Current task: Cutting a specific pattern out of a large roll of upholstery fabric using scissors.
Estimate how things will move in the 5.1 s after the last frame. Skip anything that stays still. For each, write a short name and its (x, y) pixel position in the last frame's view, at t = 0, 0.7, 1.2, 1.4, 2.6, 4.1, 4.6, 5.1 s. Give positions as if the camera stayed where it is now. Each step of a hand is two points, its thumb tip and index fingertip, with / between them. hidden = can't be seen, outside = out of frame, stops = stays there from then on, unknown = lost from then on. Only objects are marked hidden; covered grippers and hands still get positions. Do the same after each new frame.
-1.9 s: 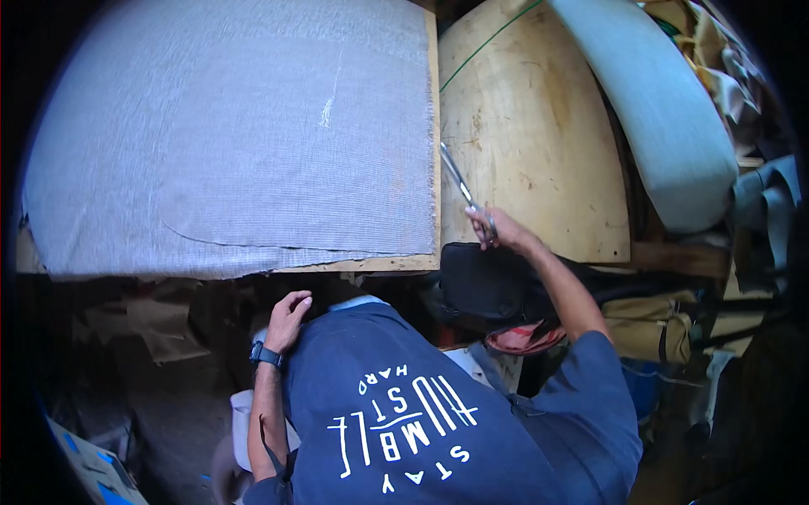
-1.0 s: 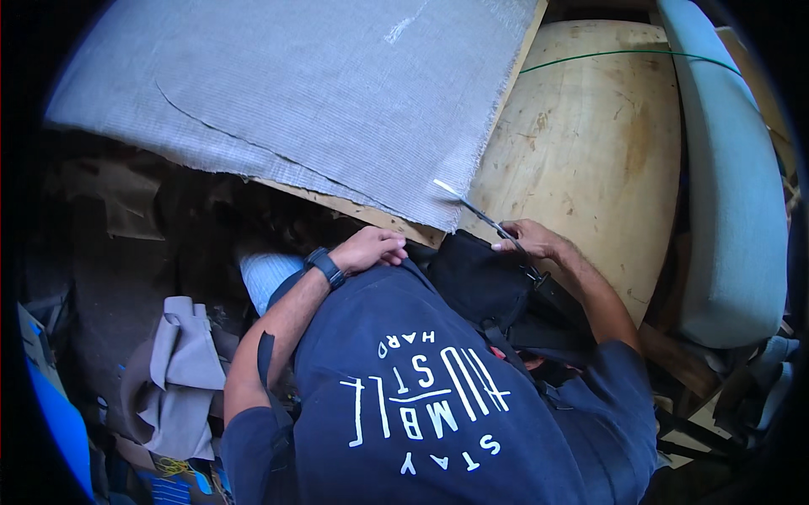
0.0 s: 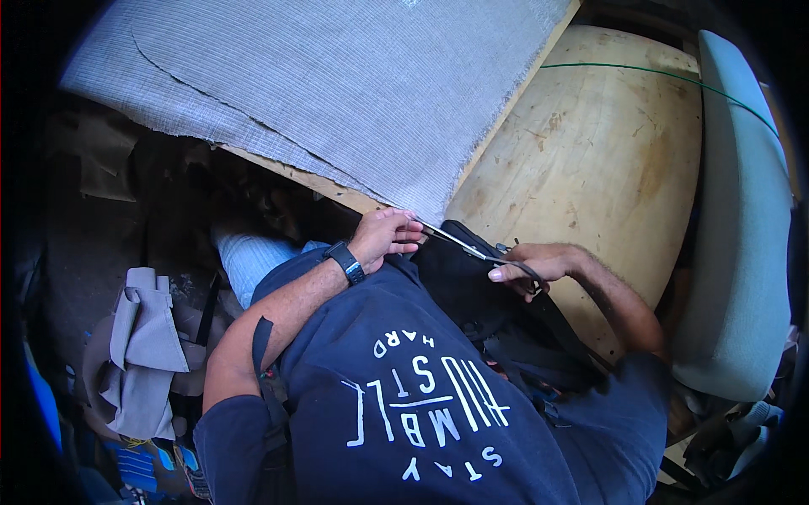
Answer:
large metal scissors: (475, 252) (496, 225) (524, 190) (513, 197) (495, 238) (470, 238) (457, 233) (437, 225)
large gray upholstery fabric sheet: (310, 76) (310, 76) (310, 76) (310, 76) (310, 76) (321, 71) (312, 68) (299, 61)
left hand: (408, 215)/(415, 219) (391, 225)/(396, 227) (390, 224)/(396, 228) (392, 225)/(396, 227) (412, 214)/(415, 222) (415, 220)/(418, 228) (419, 222)/(420, 231) (409, 228)/(407, 237)
right hand: (492, 277)/(517, 290) (509, 242)/(529, 268) (528, 220)/(545, 219) (525, 235)/(549, 221) (516, 274)/(529, 259) (485, 273)/(500, 257) (473, 268)/(487, 252) (458, 262)/(471, 247)

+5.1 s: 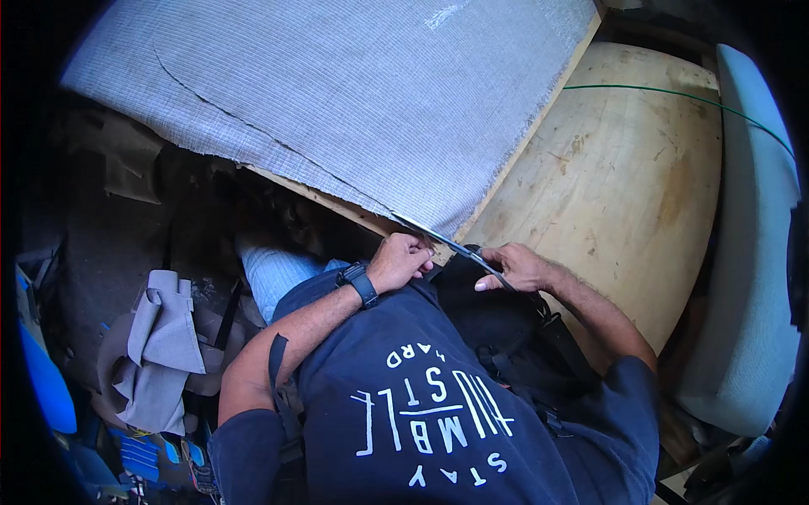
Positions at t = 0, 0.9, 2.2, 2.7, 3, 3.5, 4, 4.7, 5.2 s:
large metal scissors: (458, 249) (441, 242) (396, 212) (381, 201) (371, 197) (358, 188) (343, 179) (308, 156) (293, 147)
large gray upholstery fabric sheet: (322, 88) (311, 76) (284, 43) (275, 36) (273, 31) (265, 26) (261, 15) (250, 5) (239, 1)
left hand: (430, 251)/(428, 259) (421, 257)/(414, 262) (393, 266)/(386, 263) (385, 269)/(380, 263) (384, 273)/(379, 265) (334, 212)/(333, 220) (297, 168)/(297, 188) (288, 182)/(284, 200) (274, 195)/(273, 206)
right hand: (477, 287)/(491, 271) (461, 279)/(468, 268) (413, 253)/(417, 239) (395, 241)/(411, 231) (381, 232)/(401, 229) (370, 225)/(389, 227) (357, 219)/(379, 222) (318, 194)/(346, 193) (297, 183)/(330, 186)

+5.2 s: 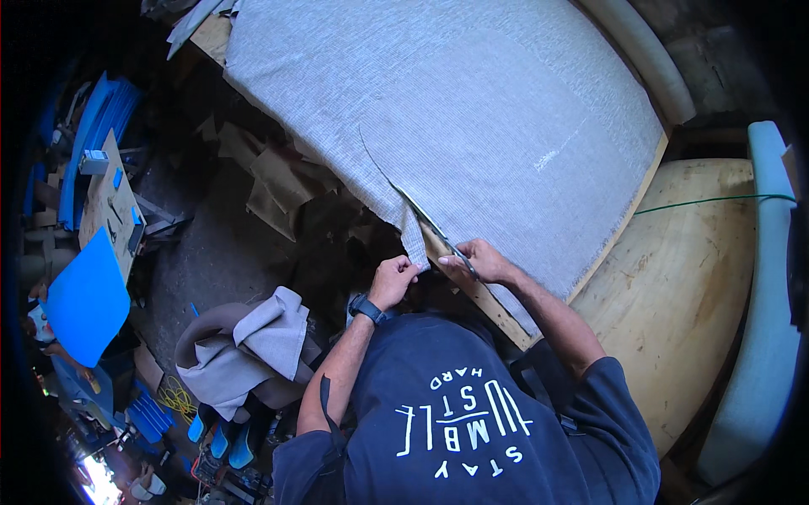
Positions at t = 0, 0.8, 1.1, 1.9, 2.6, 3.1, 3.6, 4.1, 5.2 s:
large metal scissors: (442, 237) (424, 217) (414, 205) (392, 183) (374, 166) (363, 155) (362, 153) (359, 154) (367, 126)
large gray upholstery fabric sheet: (411, 116) (402, 106) (399, 102) (391, 84) (380, 66) (403, 68) (430, 89) stops
left hand: (418, 266)/(414, 274) (405, 274)/(400, 282) (393, 277)/(390, 283) (329, 276)/(323, 280) (262, 243)/(260, 244) (225, 208)/(220, 210) (264, 86)/(267, 83) (299, 58)/(306, 44) (322, 23)/(318, 8)
right hand: (442, 261)/(459, 271) (420, 240)/(438, 250) (408, 226)/(426, 238) (384, 204)/(405, 223) (363, 187)/(380, 211) (342, 181)/(357, 207) (333, 180)/(336, 207) (331, 165)/(329, 195) (337, 130)/(331, 159)

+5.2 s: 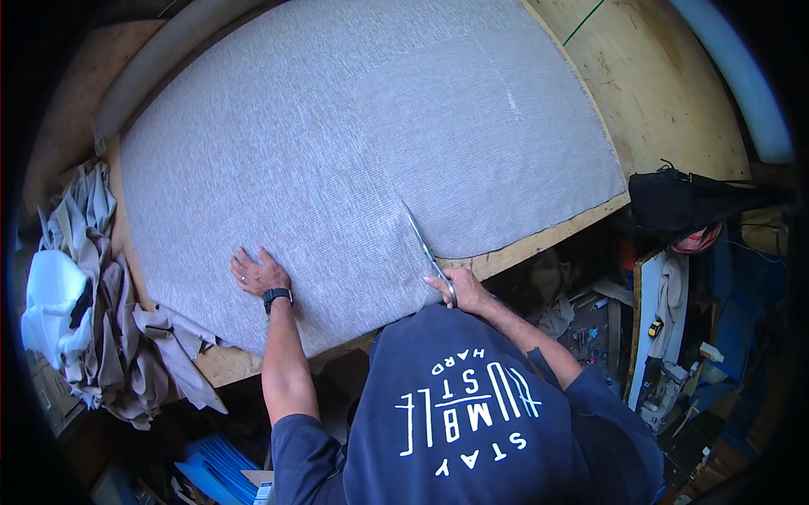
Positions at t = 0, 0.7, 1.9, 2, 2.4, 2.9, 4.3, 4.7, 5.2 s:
large metal scissors: (427, 250) (412, 218) (387, 166) (385, 167) (375, 151) (375, 133) (351, 116) (344, 112) (340, 105)
right hand: (426, 280)/(444, 293) (410, 247)/(430, 261) (381, 192)/(405, 211) (379, 190)/(403, 211) (368, 171)/(389, 193) (367, 151)/(385, 171) (333, 126)/(344, 153) (330, 114)/(333, 142) (328, 96)/(325, 121)

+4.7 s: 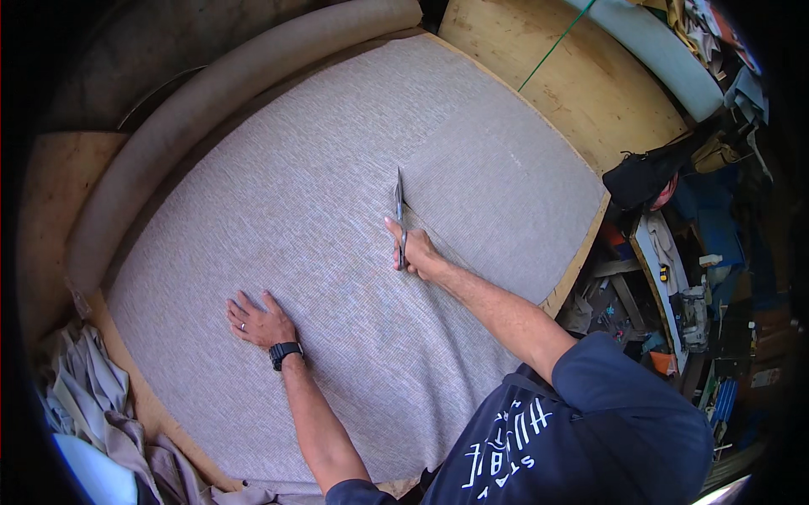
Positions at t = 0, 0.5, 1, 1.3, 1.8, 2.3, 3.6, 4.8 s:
large metal scissors: (401, 217) (393, 210) (394, 198) (395, 198) (394, 191) (397, 181) (416, 153) (426, 140)
right hand: (388, 222)/(397, 250) (377, 204)/(379, 231) (382, 187)/(380, 218) (382, 187)/(378, 217) (382, 178)/(378, 206) (386, 168)/(381, 195) (406, 140)/(397, 166) (417, 127)/(409, 150)

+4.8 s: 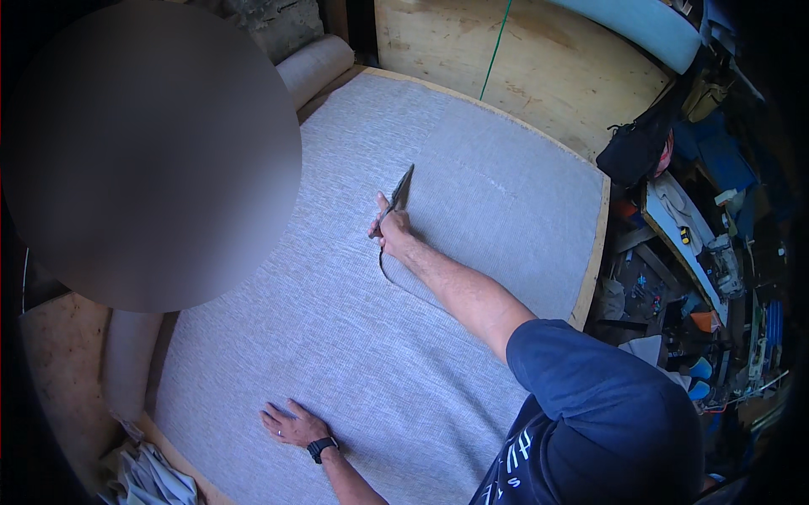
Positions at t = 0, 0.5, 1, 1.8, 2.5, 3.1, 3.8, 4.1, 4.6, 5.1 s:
large metal scissors: (394, 199) (398, 190) (404, 178) (416, 161) (406, 169) (416, 153) (420, 147) (424, 141) (430, 133) (434, 129)
right hand: (380, 190)/(380, 217) (388, 176)/(386, 204) (390, 170)/(387, 191) (403, 152)/(404, 174) (390, 164)/(386, 189) (399, 147)/(394, 174) (408, 138)/(401, 163) (411, 134)/(405, 157) (417, 124)/(413, 145) (425, 119)/(415, 140)

